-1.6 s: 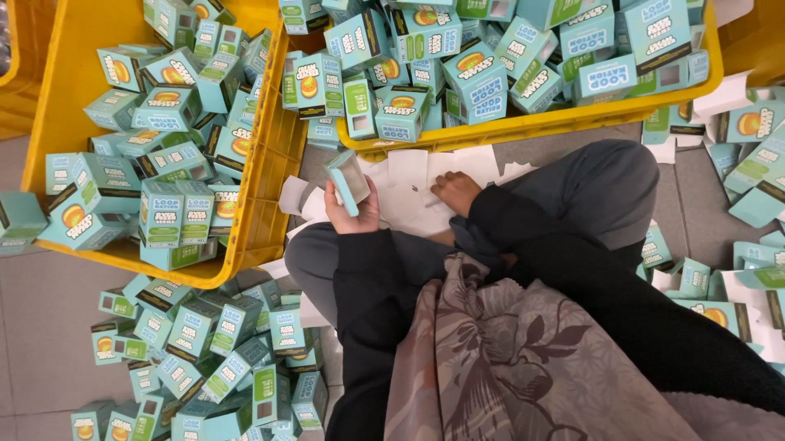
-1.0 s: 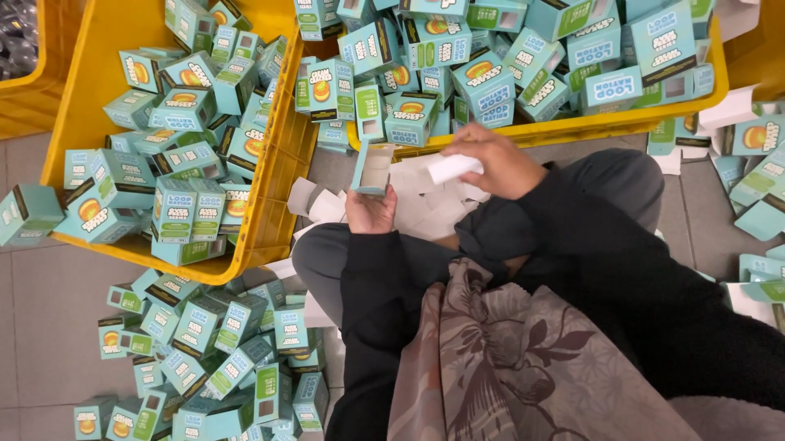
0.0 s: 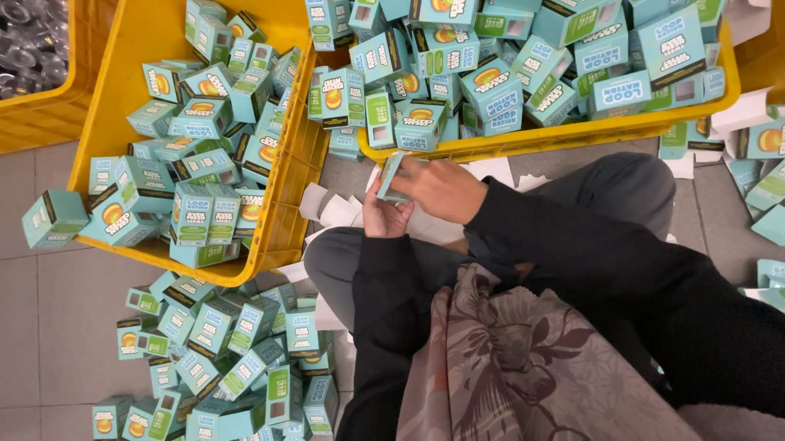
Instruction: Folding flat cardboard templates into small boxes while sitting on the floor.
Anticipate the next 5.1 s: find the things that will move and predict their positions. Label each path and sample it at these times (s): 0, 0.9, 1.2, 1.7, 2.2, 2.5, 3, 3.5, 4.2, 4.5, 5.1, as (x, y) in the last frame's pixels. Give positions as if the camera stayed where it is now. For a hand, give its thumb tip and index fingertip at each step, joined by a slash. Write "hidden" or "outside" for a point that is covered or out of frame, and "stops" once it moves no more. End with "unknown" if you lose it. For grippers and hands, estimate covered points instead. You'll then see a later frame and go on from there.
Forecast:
teal printed cardboard box: (394, 179) (395, 186) (396, 186) (399, 188) (400, 188) (404, 188) (419, 193) (457, 193) (469, 216) (463, 216) (462, 200)
left hand: (373, 175)/(383, 168) (372, 174)/(387, 166) (374, 172)/(385, 162) (377, 174)/(387, 165) (378, 171)/(395, 169) (379, 174)/(395, 168) (389, 172)/(417, 173) (461, 202)/(423, 166) (463, 206)/(459, 192) (455, 200)/(454, 191) (486, 223)/(426, 171)
right hand: (410, 185)/(396, 184) (413, 192)/(403, 196) (411, 192)/(404, 194) (406, 198)/(400, 198) (403, 194)/(403, 184) (405, 192)/(408, 189) (453, 204)/(431, 159) (466, 203)/(469, 149) (471, 186)/(483, 198) (468, 185)/(483, 177) (469, 172)/(467, 172)

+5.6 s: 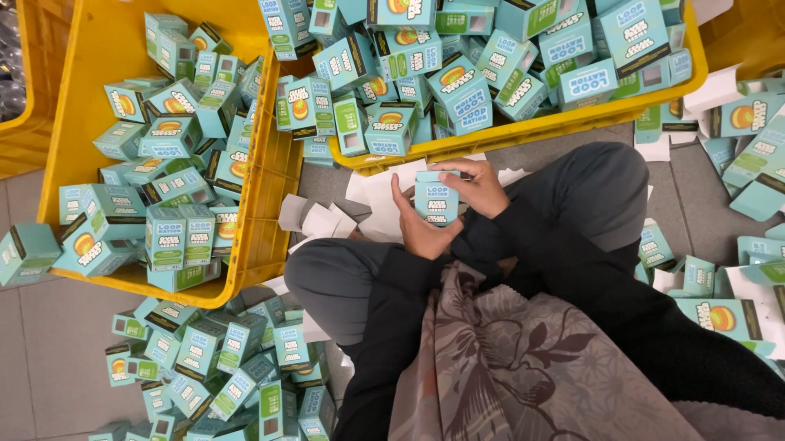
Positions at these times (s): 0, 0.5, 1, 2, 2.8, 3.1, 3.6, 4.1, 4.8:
teal printed cardboard box: (437, 198) (434, 200) (433, 200) (502, 84) (451, 163) (455, 170) (514, 12) (457, 35) (457, 35)
left hand: (459, 216)/(394, 176) (456, 212)/(394, 173) (461, 209)/(407, 169) (432, 200)/(413, 176) (454, 181)/(419, 150) (452, 179)/(439, 159) (455, 200)/(438, 178) (451, 205)/(449, 204) (456, 229)/(447, 216)
right hand: (442, 175)/(436, 168) (437, 196)/(429, 175) (436, 197)/(432, 175) (512, 117)/(530, 58) (469, 171)/(462, 118) (470, 178)/(465, 128) (514, 27)/outside (698, 39)/(691, 65) (634, 118)/(701, 105)

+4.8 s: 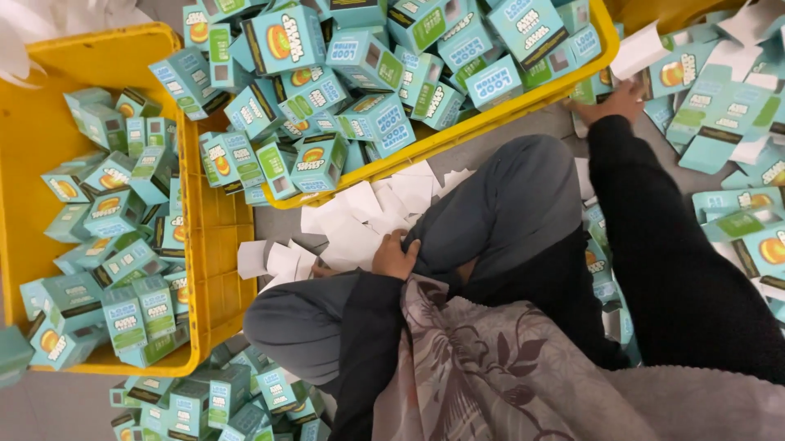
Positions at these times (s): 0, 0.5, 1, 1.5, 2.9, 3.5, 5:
teal printed cardboard box: (591, 93) (591, 93) (613, 140) (443, 243) (371, 235) (380, 265) (375, 266)
flat teal box template: (673, 72) (655, 99) (626, 115) (593, 134) stops
left hand: (415, 244)/(405, 232) (420, 242)/(406, 233) (419, 244)/(406, 234) (439, 268)/(399, 200) (353, 224)/(362, 216) (397, 234)/(372, 210) (429, 251)/(358, 217)
right hand: (568, 101)/(629, 79) (576, 147)/(605, 137) (621, 166)/(629, 159) (555, 210)/(560, 194) (406, 231)/(397, 195) (400, 222)/(393, 202) (396, 212)/(393, 206)

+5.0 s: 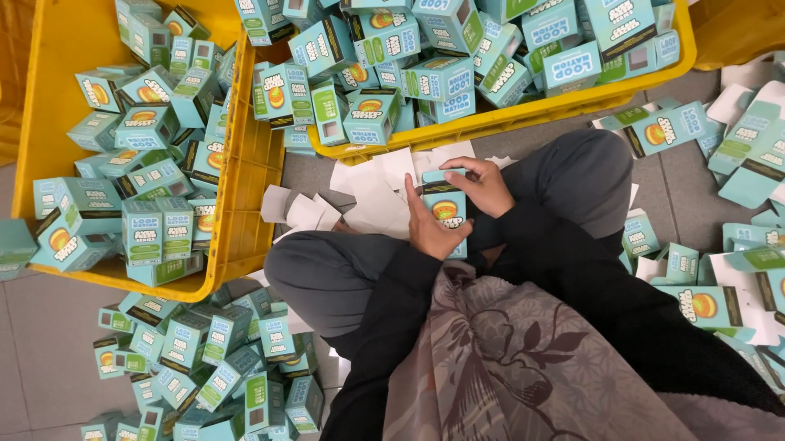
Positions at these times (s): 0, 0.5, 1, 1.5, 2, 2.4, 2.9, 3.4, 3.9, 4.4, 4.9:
teal printed cardboard box: (445, 212) (441, 214) (440, 216) (336, 188) (418, 206) (416, 207) (420, 207) (418, 207) (419, 207) (418, 207) (351, 192)
left hand: (472, 220)/(406, 175) (465, 218)/(402, 170) (465, 216)/(419, 173) (309, 177)/(303, 176) (420, 190)/(389, 168) (423, 190)/(391, 170) (427, 190)/(396, 172) (421, 190)/(390, 174) (421, 188)/(387, 172) (420, 190)/(386, 174) (323, 177)/(304, 184)
right hand: (445, 176)/(442, 170) (442, 191)/(435, 174) (442, 192)/(438, 178) (444, 180)/(434, 161) (403, 178)/(401, 161) (411, 153)/(405, 165) (413, 153)/(410, 165) (405, 170)/(407, 173) (396, 172)/(406, 170) (408, 165)/(398, 163) (448, 163)/(444, 149)

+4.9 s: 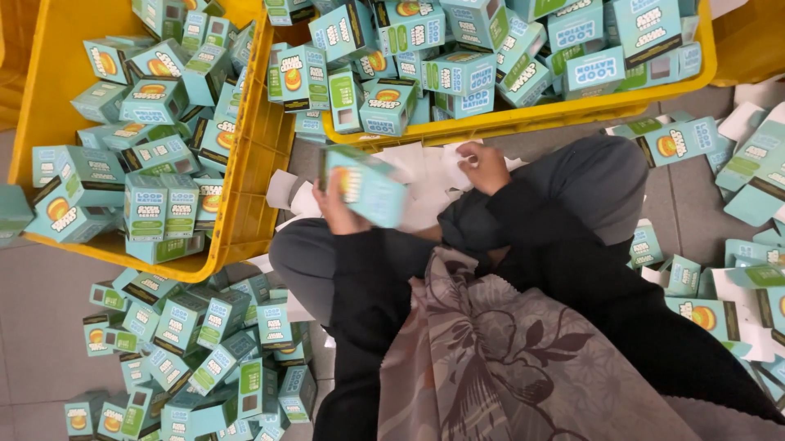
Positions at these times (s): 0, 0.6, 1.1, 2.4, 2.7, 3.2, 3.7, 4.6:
teal printed cardboard box: (362, 187) (340, 194) (342, 189) (382, 171) (385, 171) (389, 177) (393, 176) (394, 169)
left hand: (336, 170)/(316, 176) (317, 190)/(338, 179) (322, 185)/(336, 178) (360, 171)/(376, 172) (363, 173)/(376, 175) (366, 169)/(380, 172) stops
right hand: (461, 165)/(457, 151) (420, 171)/(430, 168) (441, 172)/(441, 175) (419, 171)/(387, 167) (396, 171)/(386, 172) (402, 177)/(406, 191) (408, 182)/(413, 190) (408, 172)/(412, 187)

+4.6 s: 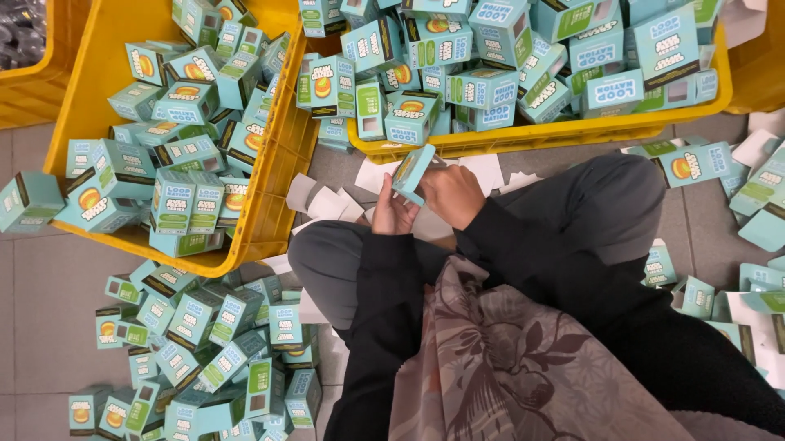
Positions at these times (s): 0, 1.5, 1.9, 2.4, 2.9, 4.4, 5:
teal printed cardboard box: (413, 174) (465, 215) (461, 206) (466, 202) (464, 203) (459, 204) (457, 200)
left hand: (383, 170)/(402, 177) (462, 203)/(457, 189) (461, 200)/(434, 173) (483, 227)/(432, 172) (480, 224)/(428, 172) (486, 217)/(444, 179) (489, 216)/(443, 180)
right hand: (428, 177)/(430, 192) (469, 195)/(475, 196) (468, 194)/(488, 179) (480, 177)/(475, 172) (477, 182)/(472, 176) (464, 201)/(463, 178) (461, 193)/(461, 180)

